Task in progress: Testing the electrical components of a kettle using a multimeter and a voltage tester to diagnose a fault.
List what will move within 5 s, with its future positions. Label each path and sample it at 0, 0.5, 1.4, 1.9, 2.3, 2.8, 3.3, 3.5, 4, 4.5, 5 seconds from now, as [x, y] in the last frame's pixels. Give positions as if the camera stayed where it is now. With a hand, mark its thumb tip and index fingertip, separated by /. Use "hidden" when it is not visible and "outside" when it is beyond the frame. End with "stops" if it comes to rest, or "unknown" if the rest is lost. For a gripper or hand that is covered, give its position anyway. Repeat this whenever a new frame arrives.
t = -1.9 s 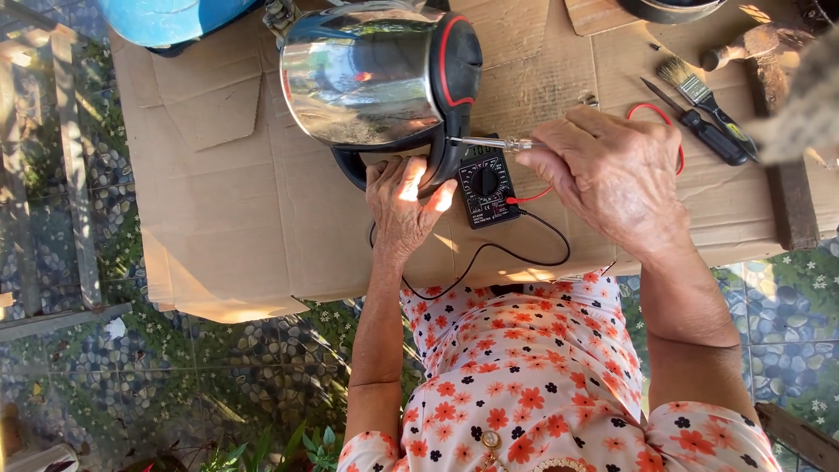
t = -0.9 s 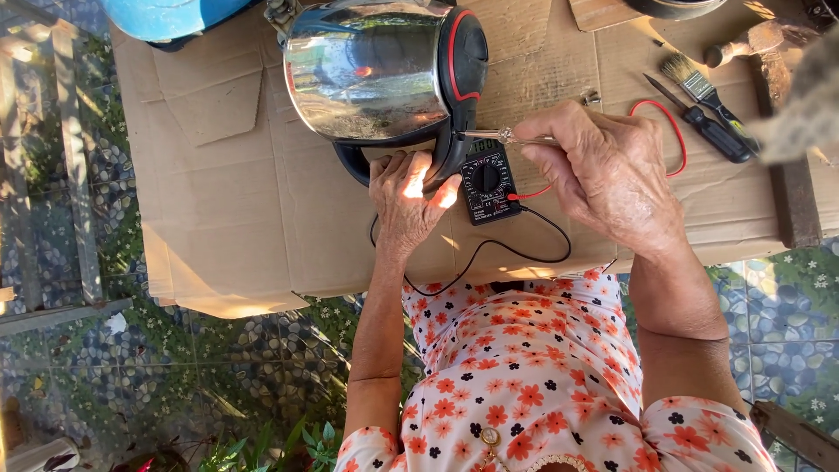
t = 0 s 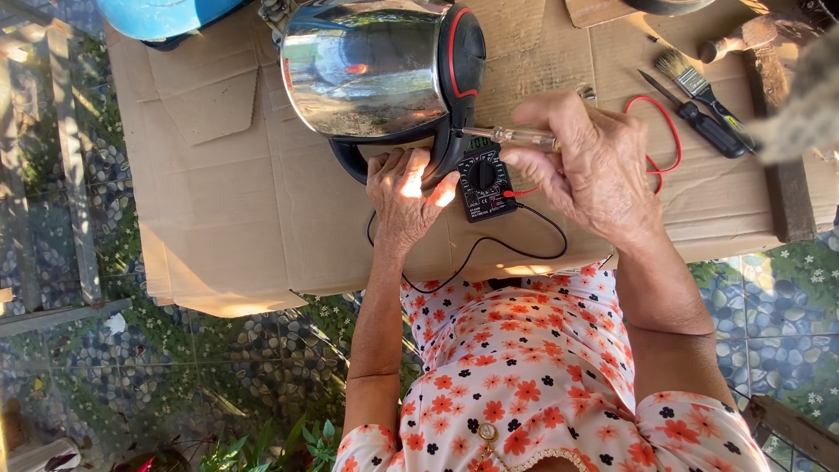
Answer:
stainless steel electric kettle: [380, 73] [378, 73] [376, 72] [377, 72] [375, 73] [379, 74] [379, 72] [381, 72] [381, 73] [381, 72] [358, 73]
clear voltage tester screwdriver: [514, 136] [515, 129] [516, 137] [518, 134] [516, 134] [515, 132] [517, 131] [514, 137] [517, 128] [517, 132] [487, 128]
left hand: [454, 169]/[430, 165] [450, 170]/[426, 168] [449, 169]/[424, 167] [458, 170]/[429, 162] [456, 170]/[429, 164] [459, 172]/[428, 164] [460, 172]/[429, 159] [450, 169]/[425, 168] [451, 169]/[426, 168] [459, 172]/[430, 162] [422, 161]/[400, 155]
right hand: [510, 147]/[525, 124] [515, 138]/[537, 112] [519, 151]/[529, 135] [530, 133]/[539, 120] [527, 138]/[541, 125] [528, 140]/[545, 123] [526, 137]/[547, 106] [531, 144]/[537, 127] [528, 132]/[524, 112] [523, 141]/[522, 125] [502, 143]/[505, 121]

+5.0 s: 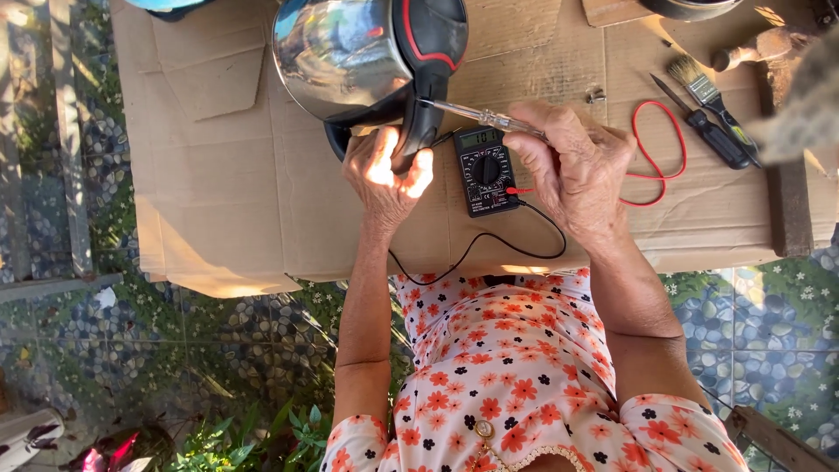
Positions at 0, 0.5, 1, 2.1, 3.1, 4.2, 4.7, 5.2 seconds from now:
stainless steel electric kettle: [367, 55] [382, 70] [398, 69] [409, 71] [410, 69] [399, 81] [400, 78] [397, 74]
clear voltage tester screwdriver: [496, 119] [503, 115] [472, 102] [483, 115] [472, 118] hidden hidden [428, 62]
left hand: [426, 150]/[404, 142] [351, 156]/[363, 162] [362, 137]/[377, 153] [377, 139]/[386, 157] [379, 143]/[386, 159] [376, 134]/[384, 149] stops
right hand: [510, 136]/[515, 113] [532, 124]/[524, 111] [498, 106]/[492, 98] [506, 119]/[500, 116] [494, 125]/[485, 118] unknown

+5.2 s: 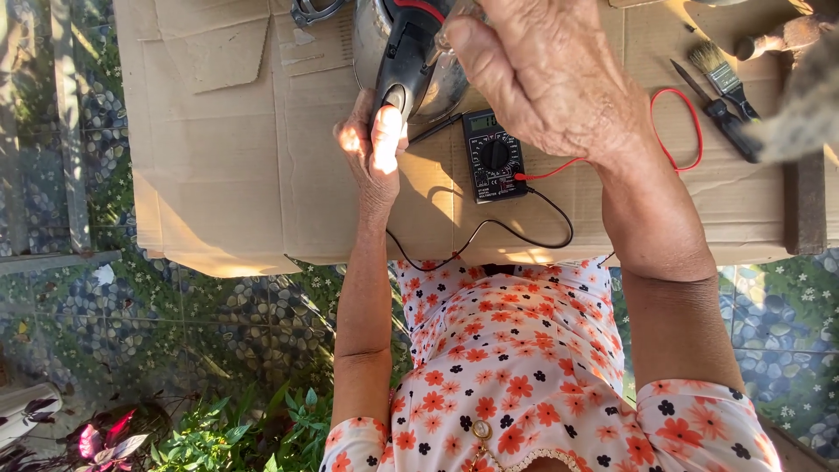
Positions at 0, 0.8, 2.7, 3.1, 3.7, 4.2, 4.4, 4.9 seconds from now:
stainless steel electric kettle: [409, 50] [404, 36] [389, 36] [404, 50] [421, 46] [422, 43] [421, 44] [415, 42]
clear voltage tester screwdriver: [446, 34] hidden [439, 68] [524, 36] [612, 4] [631, 57] [606, 68] [625, 84]
left hand: [385, 111]/[394, 127] [386, 111]/[393, 130] [389, 108]/[399, 127] [381, 117]/[389, 129] [384, 112]/[394, 133] [388, 86]/[401, 112] stops
right hand: [462, 30]/[467, 24] [437, 22]/[437, 17] [438, 87]/[419, 62] unknown

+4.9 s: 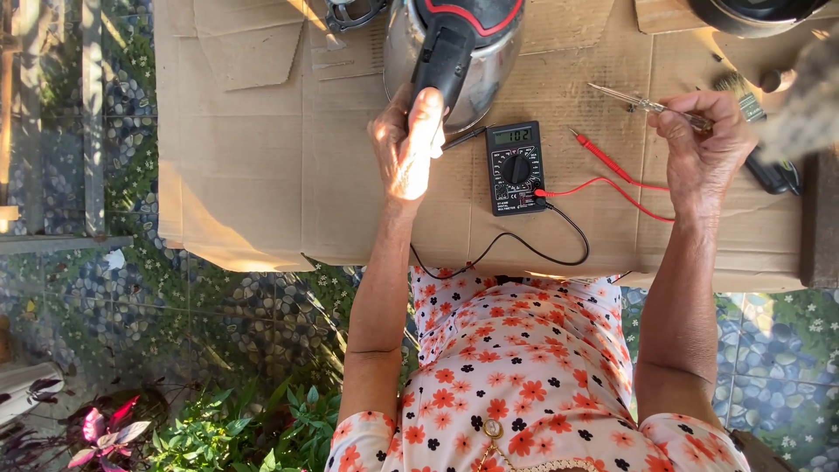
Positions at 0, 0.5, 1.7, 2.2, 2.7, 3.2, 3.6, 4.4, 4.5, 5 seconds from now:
stainless steel electric kettle: [451, 55] [445, 61] [435, 63] [437, 57] [434, 47] stops
clear voltage tester screwdriver: [650, 106] [653, 115] [658, 121] [658, 125] [651, 127] [649, 129] [648, 132] [646, 134] [644, 133] [641, 130]
left hand: [428, 96]/[437, 121] [424, 120]/[441, 120] [396, 105]/[422, 96] [395, 104]/[432, 107] [383, 93]/[429, 105] [404, 114]/[432, 102] [394, 94]/[427, 113] [404, 116]/[431, 103] [400, 108]/[430, 104] [387, 87]/[420, 106]
right hand: [661, 109]/[677, 107] [665, 117]/[680, 118] [671, 121]/[684, 124] [667, 124]/[681, 127] [663, 129]/[675, 128] [659, 131]/[672, 129] [656, 134]/[671, 133] [654, 135]/[670, 134] stops

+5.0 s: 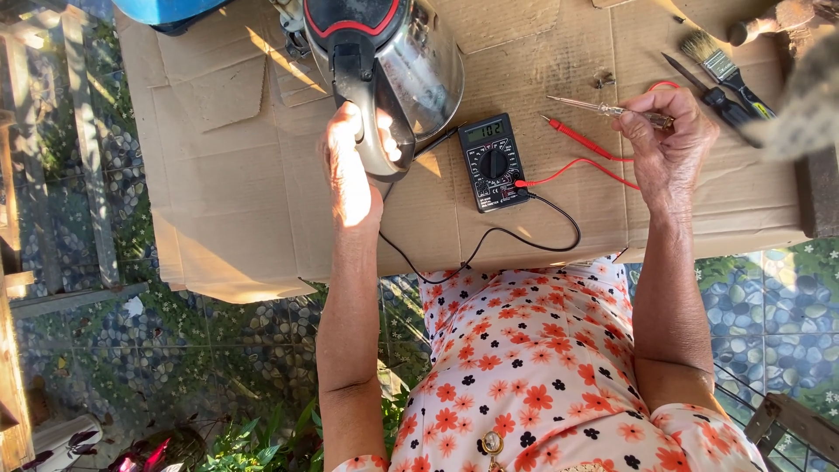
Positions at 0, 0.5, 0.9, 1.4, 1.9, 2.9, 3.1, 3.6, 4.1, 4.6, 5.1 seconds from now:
stainless steel electric kettle: [384, 66] [386, 70] [387, 66] [384, 65] [386, 63] [378, 66] [347, 72] [307, 88] [323, 91] stops
clear voltage tester screwdriver: [612, 110] [611, 110] [611, 110] [610, 112] [610, 113] [619, 118] [615, 116] [612, 95] [622, 58] [612, 59] [609, 62]
left hand: [349, 112]/[386, 125] [378, 136]/[394, 117] [367, 128]/[385, 122] [358, 125]/[385, 122] [376, 132]/[390, 118] [374, 122]/[386, 86] [366, 100]/[368, 75] [398, 124]/[355, 94] [427, 136]/[396, 109] [422, 137]/[392, 112] [400, 170]/[386, 140]
right hand: [622, 113]/[634, 110] [618, 111]/[630, 111] [618, 110]/[632, 110] [615, 113]/[628, 113] [619, 113]/[629, 114] [629, 116]/[640, 113] [626, 114]/[637, 114] [615, 98]/[632, 93] [643, 67]/[639, 54] [635, 65]/[626, 61] [561, 168]/[565, 151]

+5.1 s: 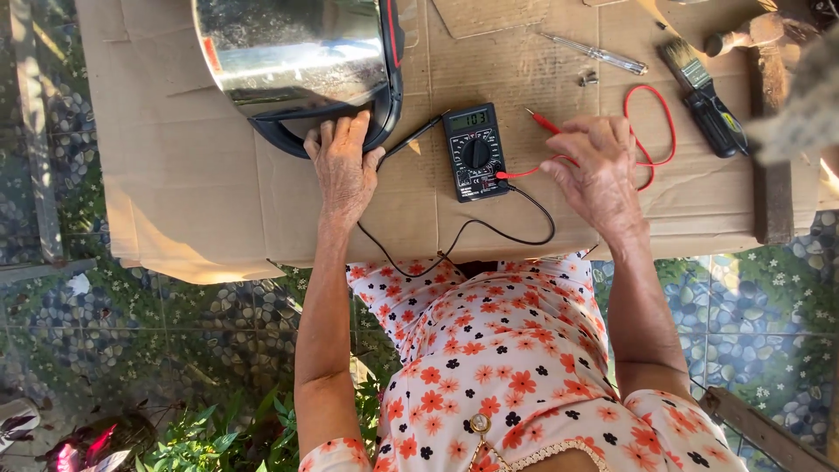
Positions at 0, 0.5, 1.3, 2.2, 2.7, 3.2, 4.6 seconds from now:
stainless steel electric kettle: [299, 55] [291, 51] [334, 21] [337, 58] [337, 58] [337, 58] [456, 14]
red multimeter probe with lead: [551, 127] [551, 127] [546, 128] [566, 118] [772, 208] [611, 145] outside
black multimeter probe with lead: [413, 136] [413, 136] [413, 136] [413, 136] [413, 136] [424, 129] [350, 13]
left hand: [380, 151]/[368, 117] [385, 144]/[358, 118] [218, 66]/[263, 41] [298, 122]/[264, 113] [459, 174]/[452, 154] [413, 143]/[409, 124] [353, 49]/[357, 48]
right hand: [542, 159]/[548, 142] [532, 164]/[531, 160] [550, 159]/[536, 158] [569, 124]/[576, 115] outside [617, 146]/[615, 139] outside

